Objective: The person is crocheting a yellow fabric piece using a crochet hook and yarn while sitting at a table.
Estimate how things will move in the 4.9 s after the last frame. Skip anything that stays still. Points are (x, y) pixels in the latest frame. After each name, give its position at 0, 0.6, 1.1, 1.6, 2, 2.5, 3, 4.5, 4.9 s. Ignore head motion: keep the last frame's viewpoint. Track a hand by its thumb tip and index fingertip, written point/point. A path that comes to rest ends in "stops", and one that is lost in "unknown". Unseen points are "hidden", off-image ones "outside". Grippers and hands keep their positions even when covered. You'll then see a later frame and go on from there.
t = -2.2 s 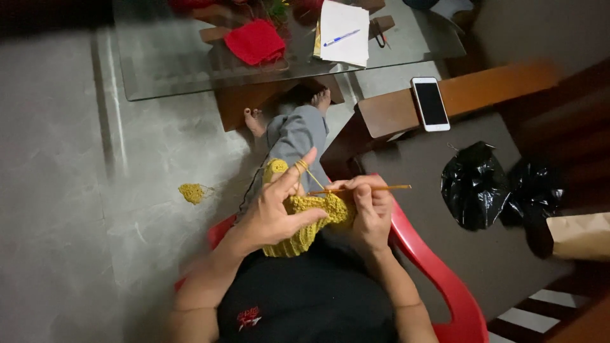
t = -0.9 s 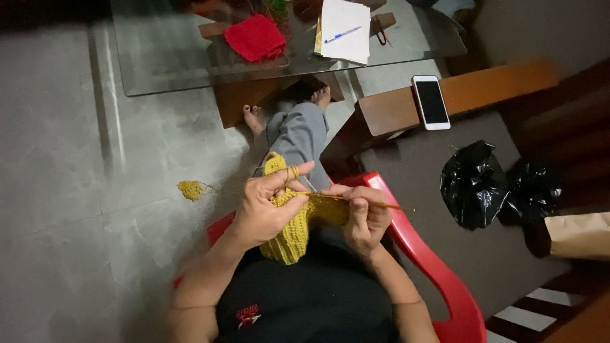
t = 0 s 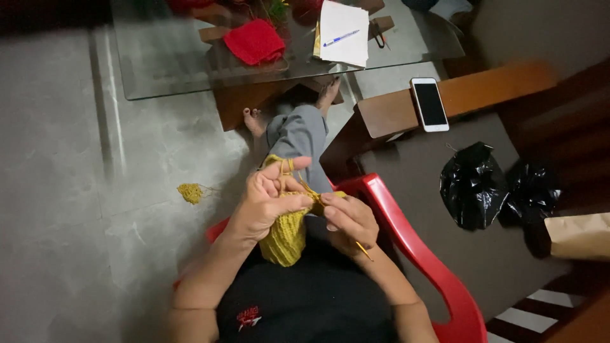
yellow crocheted fabric piece: (288, 231) (291, 227) (303, 228) (298, 227) (293, 226) (284, 233) stops
orange crochet hook: (337, 220) (353, 218) (364, 198) (366, 200) (334, 221) (332, 209) (337, 211) (352, 226) (361, 225)
left hand: (312, 202)/(306, 163) (305, 193)/(301, 173) (313, 199)/(310, 181) (256, 214)/(269, 219) (319, 208)/(283, 143) (315, 217)/(282, 141) (310, 206)/(288, 146) (306, 203)/(299, 153) (297, 210)/(305, 170)
right hand: (326, 225)/(323, 212) (355, 222)/(340, 208) (372, 193)/(356, 194) (364, 199)/(348, 199) (323, 229)/(317, 215) (328, 217)/(317, 206) (331, 214)/(319, 198) (344, 224)/(331, 208) (366, 226)/(349, 216)

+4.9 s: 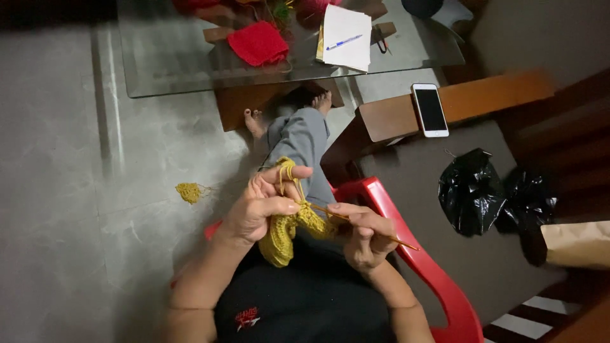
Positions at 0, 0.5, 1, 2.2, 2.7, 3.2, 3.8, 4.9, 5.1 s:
yellow crocheted fabric piece: (288, 229) (286, 231) (289, 232) (297, 227) (300, 229) (298, 231) (301, 229) (310, 225) (318, 216)
orange crochet hook: (364, 226) (365, 225) (365, 211) (352, 217) (362, 194) (368, 199) (334, 220) (358, 202) (365, 188)
left hand: (301, 210)/(309, 171) (311, 217)/(315, 169) (298, 213)/(315, 181) (318, 204)/(296, 141) (322, 216)/(317, 161) (318, 207)/(316, 168) (313, 201)/(304, 159) (321, 203)/(320, 166) (324, 197)/(315, 153)
right hand: (369, 227)/(352, 217) (365, 224)/(353, 216) (374, 211)/(358, 209) (333, 203)/(330, 194) (375, 195)/(357, 194) (379, 200)/(361, 199) (320, 206)/(319, 204) (367, 204)/(349, 199) (370, 187)/(351, 186)

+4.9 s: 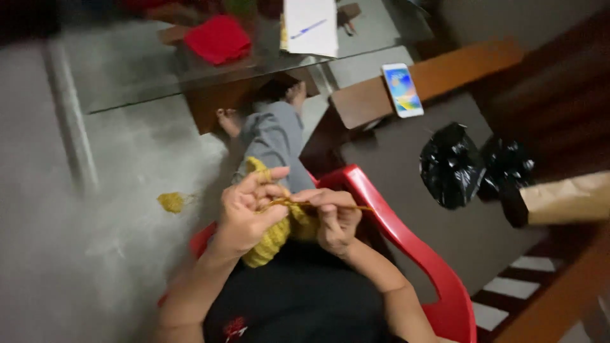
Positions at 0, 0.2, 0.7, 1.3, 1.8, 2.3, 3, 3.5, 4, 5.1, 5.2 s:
yellow crocheted fabric piece: (276, 233) (284, 223) (285, 199) (295, 193) (300, 190) (297, 186) (281, 193) (270, 201) (274, 198) (301, 198) (301, 192)
orange crochet hook: (322, 205) (329, 190) (332, 170) (337, 163) (325, 170) (341, 154) (351, 155) (344, 168) (345, 156) (335, 132) (340, 130)
left hand: (288, 208)/(283, 172) (290, 202)/(278, 158) (263, 185)/(266, 190) (292, 191)/(275, 142) (296, 173)/(282, 130) (284, 169)/(272, 126) (305, 164)/(294, 125) (297, 164)/(284, 128) (298, 161)/(290, 129) (312, 144)/(284, 86) (325, 144)/(293, 89)
right hand: (331, 206)/(314, 202) (332, 189)/(315, 189) (328, 174)/(313, 172) (329, 168)/(315, 165) (316, 174)/(311, 165) (336, 154)/(326, 149) (356, 153)/(344, 155) (345, 166)/(334, 165) (353, 153)/(340, 159) (321, 134)/(324, 133) (330, 137)/(327, 130)

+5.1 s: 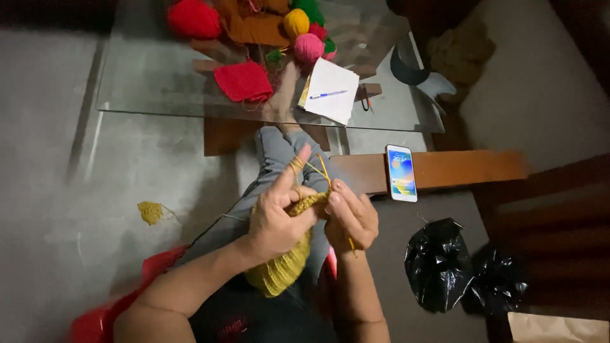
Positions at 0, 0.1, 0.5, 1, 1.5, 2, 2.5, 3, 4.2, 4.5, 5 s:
yellow crocheted fabric piece: (284, 261) (286, 254) (281, 254) (284, 249) (274, 250) (278, 252) (301, 245) (315, 245) (322, 245) (306, 239) (292, 243)
orange crochet hook: (336, 203) (341, 202) (353, 206) (374, 215) (367, 216) (348, 194) (370, 190) (372, 207) (353, 218) (358, 189) (336, 220)
left hand: (311, 208)/(299, 146) (323, 212)/(307, 151) (322, 211)/(309, 156) (314, 207)/(306, 155) (300, 214)/(319, 177) (314, 203)/(301, 160) (298, 194)/(287, 203) (325, 239)/(302, 147) (287, 203)/(279, 159) (272, 187)/(280, 163) (313, 208)/(287, 140)
right hand: (322, 201)/(325, 201) (330, 207)/(329, 199) (355, 207)/(342, 198) (379, 216)/(362, 208) (380, 218)/(364, 214) (352, 191)/(336, 193) (373, 184)/(362, 187) (378, 202)/(362, 201) (361, 213)/(345, 213) (366, 180)/(352, 185) (335, 204)/(331, 206)

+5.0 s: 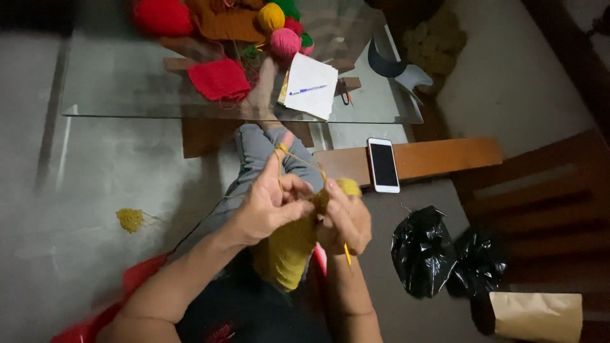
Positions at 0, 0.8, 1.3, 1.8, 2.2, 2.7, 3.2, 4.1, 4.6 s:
yellow crocheted fabric piece: (292, 243) (280, 246) (280, 242) (285, 246) (282, 239) (278, 247) (279, 248) (286, 253) (274, 245)
orange crochet hook: (336, 219) (357, 194) (344, 208) (348, 202) (316, 204) (351, 232) (353, 233) (329, 217) (351, 216)
left hand: (313, 207)/(285, 138) (305, 211)/(300, 144) (297, 202)/(301, 153) (303, 200)/(302, 151) (302, 194)/(289, 136) (305, 202)/(297, 144) (306, 203)/(303, 153) (308, 197)/(301, 144) (306, 198)/(299, 149)
right hand: (335, 203)/(331, 205) (373, 193)/(355, 190) (353, 211)/(343, 205) (359, 206)/(346, 198) (299, 203)/(305, 199) (350, 234)/(337, 219) (351, 231)/(333, 221) (315, 202)/(314, 198) (345, 223)/(335, 208)

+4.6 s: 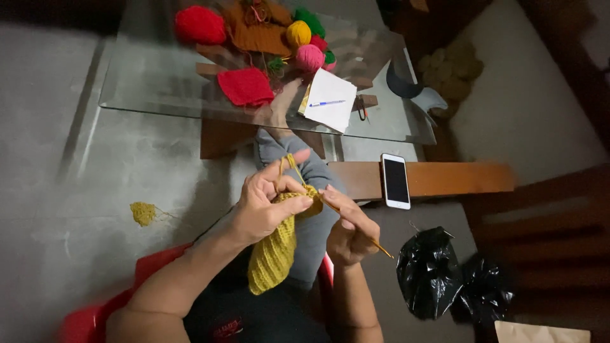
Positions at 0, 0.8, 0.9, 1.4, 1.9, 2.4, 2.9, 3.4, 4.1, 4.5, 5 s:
yellow crocheted fabric piece: (276, 248) (292, 243) (294, 242) (300, 249) (304, 246) (318, 241) (318, 246) (326, 259) (324, 270) (314, 259) (294, 258)
orange crochet hook: (353, 223) (363, 198) (365, 197) (373, 203) (380, 201) (401, 199) (395, 204) (400, 214) (404, 223) (382, 208) (372, 217)
left hand: (309, 204)/(304, 156) (306, 194)/(300, 197) (299, 192)/(283, 203) (301, 198)/(297, 185) (285, 185)/(295, 172) (203, 159)/(211, 151) (238, 190)/(217, 107) (236, 147)/(261, 126) (314, 225)/(314, 188) (320, 223)/(325, 161) (342, 231)/(313, 133)
right hand: (347, 229)/(338, 214) (375, 192)/(362, 194) (376, 190)/(363, 194) (386, 195)/(375, 197) (393, 192)/(381, 193) (419, 192)/(409, 193) (407, 198)/(396, 199) (411, 207)/(399, 209) (413, 216)/(401, 218) (386, 204)/(376, 205) (379, 213)/(365, 210)

